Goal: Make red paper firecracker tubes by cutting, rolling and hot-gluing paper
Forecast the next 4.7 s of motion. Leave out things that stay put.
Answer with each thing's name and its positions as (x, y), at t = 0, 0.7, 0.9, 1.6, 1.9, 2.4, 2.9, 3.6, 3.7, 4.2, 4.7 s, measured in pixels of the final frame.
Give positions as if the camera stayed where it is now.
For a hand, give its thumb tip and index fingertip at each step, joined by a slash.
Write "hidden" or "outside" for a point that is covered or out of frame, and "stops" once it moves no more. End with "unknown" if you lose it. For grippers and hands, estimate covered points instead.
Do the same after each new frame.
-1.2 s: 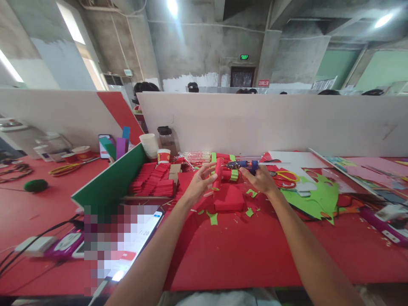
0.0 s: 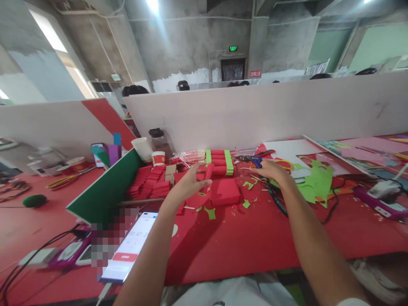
blue hot glue gun: (254, 160) (261, 168) stops
red paper tube: (208, 176) (212, 180) (209, 179) (207, 167) (210, 169) (210, 170) (210, 166) (211, 172) stops
red paper block: (225, 191) (225, 191) (224, 192) (225, 171) (224, 171) (224, 171) (224, 168) (221, 169) stops
left hand: (213, 181)/(209, 165) (216, 188)/(214, 177) (212, 185)/(209, 171) (209, 174)/(207, 162) (212, 177)/(210, 162) (215, 178)/(210, 163) (201, 162)/(204, 158) (210, 169)/(207, 160) (210, 169)/(208, 161) (207, 167)/(210, 157) (211, 169)/(208, 157)
right hand: (249, 171)/(259, 173) (241, 186)/(236, 170) (237, 206)/(220, 180) (226, 179)/(223, 158) (224, 180)/(220, 161) (222, 181)/(219, 162) (227, 176)/(228, 158) (226, 181)/(226, 167) stops

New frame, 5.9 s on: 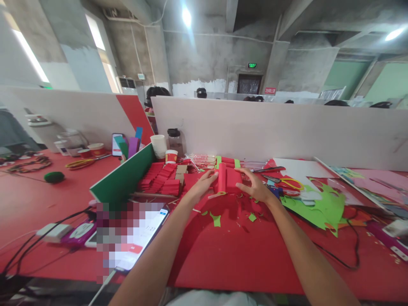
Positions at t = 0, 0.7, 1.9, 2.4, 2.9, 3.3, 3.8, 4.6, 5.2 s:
red paper tube: (222, 178) (221, 182) (230, 173) (230, 199) (236, 201) stops
red paper block: (232, 179) (232, 182) (239, 177) (240, 199) (245, 202) stops
L-shaped red paper sheet: (191, 181) (191, 181) (191, 181) (191, 181) (197, 176) (201, 172) (195, 157) (222, 158) (227, 169)
left hand: (219, 172)/(220, 173) (224, 179)/(221, 172) (211, 167)/(212, 167) (191, 178)/(193, 172) unknown
right hand: (237, 185)/(234, 170) (234, 192)/(232, 173) (240, 187)/(240, 166) (247, 209)/(235, 186) (244, 195)/(238, 186) (243, 189)/(239, 184) (243, 184)/(240, 182) (244, 174)/(246, 160) (252, 177)/(252, 171)

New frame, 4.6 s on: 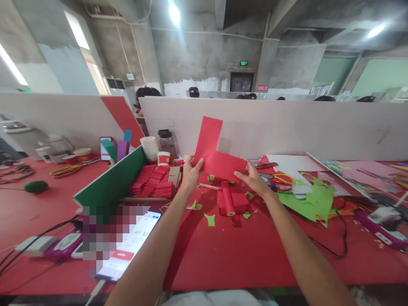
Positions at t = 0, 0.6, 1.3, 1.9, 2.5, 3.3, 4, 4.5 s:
L-shaped red paper sheet: (212, 158) (218, 168) (214, 182) (217, 179) (224, 171) (219, 171) (220, 174) (223, 174)
left hand: (204, 159)/(201, 155) (214, 169)/(214, 163) (211, 175)/(215, 176) (214, 176)/(216, 173) (211, 166)/(212, 163) (206, 162)/(211, 161) (206, 172)/(213, 169) (210, 174)/(221, 167)
right hand: (236, 172)/(238, 158) (244, 175)/(244, 169) (243, 181)/(234, 173) (239, 186)/(234, 175) (239, 174)/(235, 170) (252, 170)/(241, 170) (252, 174)/(238, 167) (239, 185)/(232, 177)

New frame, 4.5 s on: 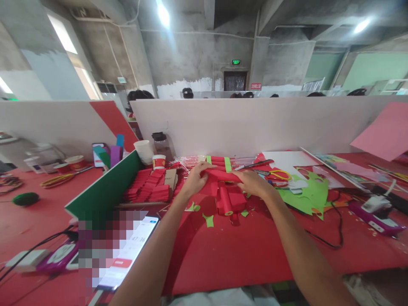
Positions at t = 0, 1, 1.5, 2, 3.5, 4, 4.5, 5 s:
L-shaped red paper sheet: (216, 174) (213, 172) (208, 168) (217, 163) (215, 169) (209, 163) stops
red and yellow scissors: (277, 174) (277, 174) (277, 174) (277, 174) (277, 174) (277, 174) (272, 173) (280, 155)
left hand: (207, 174)/(217, 167) (213, 171)/(209, 157) (207, 167)/(207, 156) (219, 179)/(216, 157) (212, 175)/(216, 163) (209, 170)/(210, 159) (209, 171)/(211, 159) (205, 169)/(207, 157)
right hand: (236, 184)/(229, 176) (242, 178)/(230, 168) (240, 165)/(241, 158) (230, 170)/(230, 162) (239, 170)/(237, 167) (275, 178)/(270, 173) (277, 179)/(274, 173) (283, 162)/(287, 153)

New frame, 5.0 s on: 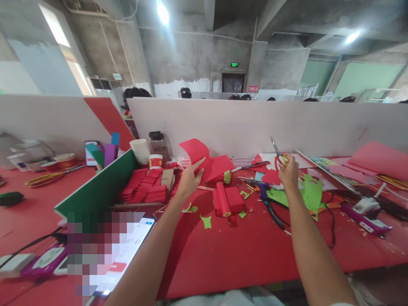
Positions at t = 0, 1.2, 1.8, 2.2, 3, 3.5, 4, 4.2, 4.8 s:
L-shaped red paper sheet: (205, 165) (195, 156) stops
red and yellow scissors: (280, 157) (229, 179) (222, 178) (222, 178) (222, 178) stops
left hand: (204, 170)/(206, 158) (198, 162)/(191, 148) (201, 163)/(194, 148) (200, 163)/(193, 148) (200, 163)/(195, 148) stops
right hand: (280, 164)/(284, 156) (238, 183)/(234, 183) (224, 181)/(221, 180) (224, 182)/(221, 180) (225, 180)/(223, 180) (223, 182)/(221, 181) stops

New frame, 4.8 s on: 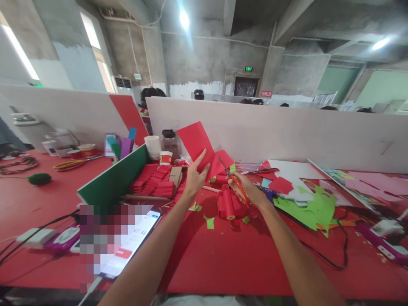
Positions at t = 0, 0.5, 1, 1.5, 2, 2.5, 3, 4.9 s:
L-shaped red paper sheet: (205, 153) (206, 153) (206, 154) (207, 154) (208, 154) (208, 154) (209, 155) (208, 167)
red and yellow scissors: (231, 177) (232, 176) (231, 176) (232, 176) (232, 176) (232, 176) (233, 177) (285, 181)
left hand: (210, 164)/(207, 149) (212, 166)/(209, 150) (211, 166)/(208, 151) (214, 167)/(211, 152) (214, 167)/(211, 152) (213, 167)/(212, 153) (215, 168)/(213, 153) (207, 170)/(205, 158)
right hand: (227, 182)/(228, 183) (228, 179)/(231, 183) (228, 179)/(231, 184) (228, 179)/(231, 183) (227, 179)/(230, 182) (227, 179)/(229, 183) (228, 177)/(230, 181) (285, 186)/(284, 181)

